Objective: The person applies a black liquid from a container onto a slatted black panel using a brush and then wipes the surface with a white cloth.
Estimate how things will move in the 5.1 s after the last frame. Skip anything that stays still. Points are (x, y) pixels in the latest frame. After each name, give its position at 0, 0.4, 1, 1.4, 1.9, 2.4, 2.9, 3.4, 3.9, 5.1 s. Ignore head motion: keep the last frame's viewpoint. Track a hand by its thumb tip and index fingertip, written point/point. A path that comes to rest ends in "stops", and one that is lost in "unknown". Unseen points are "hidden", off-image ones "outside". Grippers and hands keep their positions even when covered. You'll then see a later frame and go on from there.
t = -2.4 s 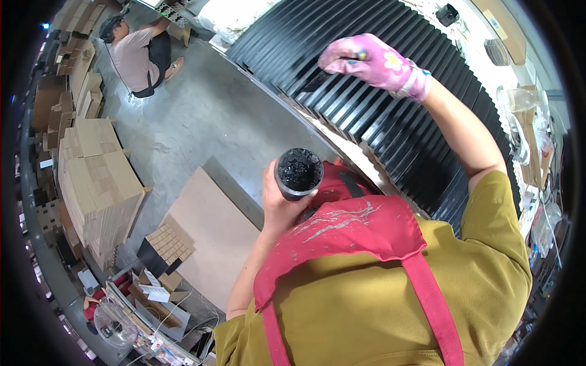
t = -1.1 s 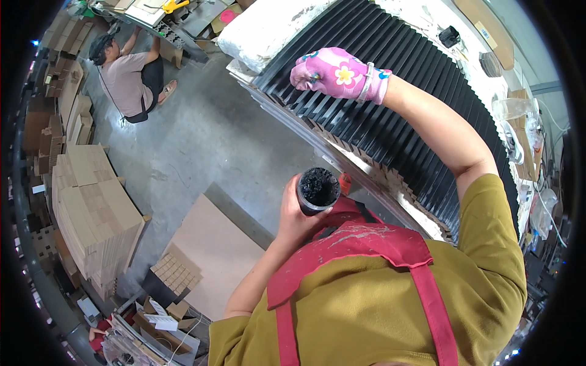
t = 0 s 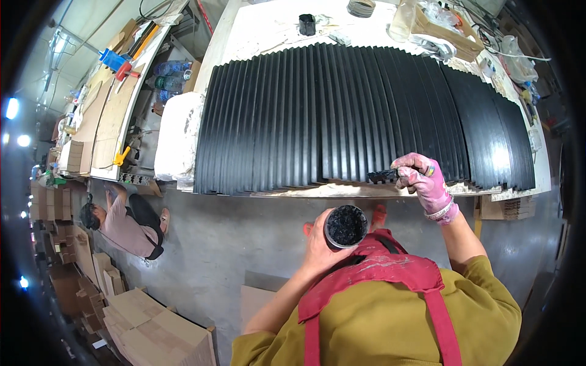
clear jar of black paste: (345, 228) (361, 220) (200, 201) (162, 131) (159, 136) stops
flat black-tipped applicator brush: (386, 175) (431, 134) (292, 43) (247, 52) (242, 59) (240, 58) (240, 54) (239, 52) (243, 60) (241, 57)
left hand: (353, 245)/(330, 210) (380, 235)/(342, 212) (219, 210)/(180, 202) (173, 137)/(147, 133) (164, 138)/(149, 138) stops
right hand: (400, 171)/(395, 166) (442, 129)/(436, 130) (301, 36)/(304, 39) (251, 47)/(253, 47) (246, 53)/(247, 55) (244, 52)/(244, 53) (245, 46)/(244, 48) (248, 46)/(243, 47) (248, 54)/(243, 54) (247, 52)/(241, 53)

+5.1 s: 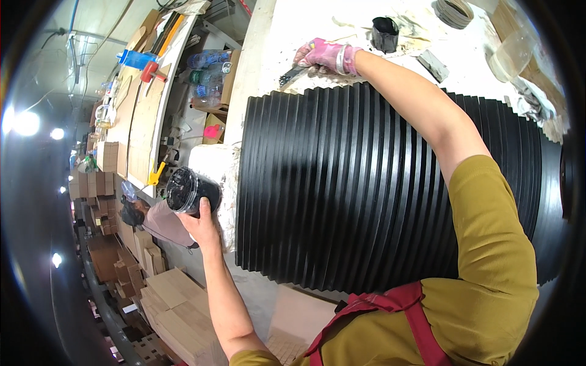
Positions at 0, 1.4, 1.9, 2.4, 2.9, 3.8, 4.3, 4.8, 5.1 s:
clear jar of black paste: (192, 192) (190, 182) (187, 186) (189, 188) (184, 182) (322, 324) (367, 352) (444, 335) (467, 321)
flat black-tipped applicator brush: (292, 73) (411, 55) (354, 73) (348, 71) (440, 40) (546, 175) (524, 200) (538, 215) (519, 264)
left hand: (202, 198)/(180, 192) (197, 186)/(178, 182) (193, 190)/(175, 187) (192, 192)/(179, 190) (189, 185)/(175, 184) (336, 340)/(308, 314) (381, 357)/(356, 351) (458, 337)/(430, 336) (478, 325)/(456, 324)
right hand: (301, 67)/(292, 67) (426, 49)/(418, 49) (361, 63)/(357, 63) (357, 62)/(353, 62) (459, 45)/(450, 42) (551, 182)/(547, 180) (531, 200)/(527, 200) (547, 211)/(542, 209) (529, 254)/(525, 250)

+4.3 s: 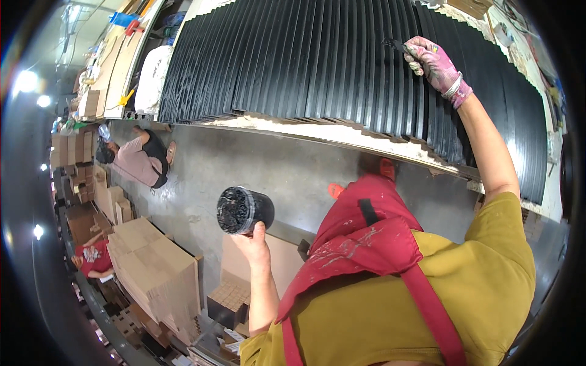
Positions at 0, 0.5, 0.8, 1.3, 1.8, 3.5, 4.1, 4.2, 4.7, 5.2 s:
clear jar of black paste: (244, 210) (336, 204) (377, 201) (380, 210) (384, 209) (386, 204) (380, 211) (378, 210) (386, 199) (402, 172)
flat black-tipped applicator brush: (398, 47) (424, 56) (414, 102) (393, 127) (388, 124) (389, 122) (404, 19) outside outside (473, 21)
left hand: (259, 221)/(235, 210) (360, 212)/(318, 203) (399, 214)/(360, 201) (403, 218)/(364, 212) (406, 216)/(368, 210) (408, 213)/(371, 205) (399, 222)/(366, 210) (397, 220)/(364, 209) (404, 211)/(371, 197) (419, 191)/(389, 168)
right hand: (409, 46)/(405, 48) (437, 50)/(434, 56) (426, 92)/(420, 90) (389, 111)/(385, 110) (384, 112)/(383, 109) (384, 111)/(383, 110) (415, 11)/(412, 15) outside outside (485, 23)/(478, 21)

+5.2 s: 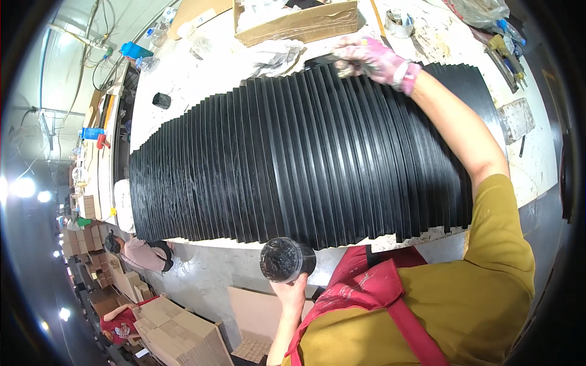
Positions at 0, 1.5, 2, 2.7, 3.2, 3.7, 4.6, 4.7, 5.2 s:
clear jar of black paste: (287, 260) (284, 260) (283, 261) (291, 258) (270, 290) (344, 312) (405, 264) (409, 261) (403, 271)
flat black-tipped applicator brush: (321, 60) hidden (265, 67) (397, 35) (423, 69) (443, 102) (492, 66) (488, 68) (485, 65)
left hand: (304, 272)/(278, 257) (300, 267)/(277, 261) (300, 269)/(276, 262) (306, 268)/(281, 251) (289, 297)/(250, 289) (359, 313)/(331, 310) (430, 268)/(379, 268) (434, 264)/(384, 264) (427, 274)/(378, 276)
right hand: (337, 51)/(332, 53) (267, 83)/(265, 82) (274, 59)/(273, 59) (418, 37)/(412, 37) (465, 83)/(462, 83) (456, 96)/(451, 96) (503, 75)/(499, 73) (499, 74)/(495, 72) (498, 69)/(496, 70)

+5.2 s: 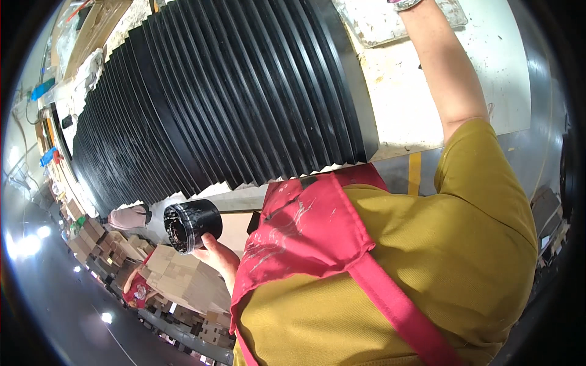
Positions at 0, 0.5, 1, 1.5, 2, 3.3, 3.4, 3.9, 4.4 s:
clear jar of black paste: (192, 225) (200, 245) (210, 239) (191, 246) (179, 249) (157, 247) (158, 246) (158, 234) (146, 235)
flat black-tipped applicator brush: outside outside outside (146, 176) (107, 196) (117, 192) (115, 191) (110, 182) (101, 195)
left hand: (200, 234)/(181, 226) (211, 251)/(190, 244) (229, 240)/(205, 238) (202, 248)/(188, 245) (187, 250)/(178, 248) (162, 248)/(160, 246) (162, 247)/(160, 246) (165, 235)/(158, 236) (151, 237)/(145, 235)
right hand: outside outside outside (147, 174)/(146, 168) (103, 195)/(106, 190) (111, 186)/(114, 184) (108, 186)/(112, 184) (105, 177)/(107, 176) (96, 193)/(99, 190)

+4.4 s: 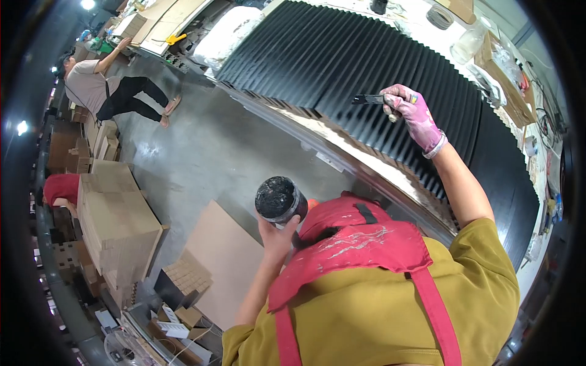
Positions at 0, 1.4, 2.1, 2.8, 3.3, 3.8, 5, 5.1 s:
clear jar of black paste: (280, 201) outside outside stops
flat black-tipped applicator brush: (369, 99) (408, 71) (398, 101) (397, 84) (389, 82) (375, 75) (431, 63) (437, 62)
left hand: (297, 218)/(269, 197) outside outside outside outside outside (395, 26)/(401, 27) (399, 29)/(406, 30)
right hand: (388, 94)/(382, 97) (418, 83)/(414, 81) (401, 109)/(402, 111) (402, 93)/(402, 93) (397, 90)/(395, 92) (383, 81)/(382, 84) (435, 78)/(433, 75) (441, 76)/(438, 73)

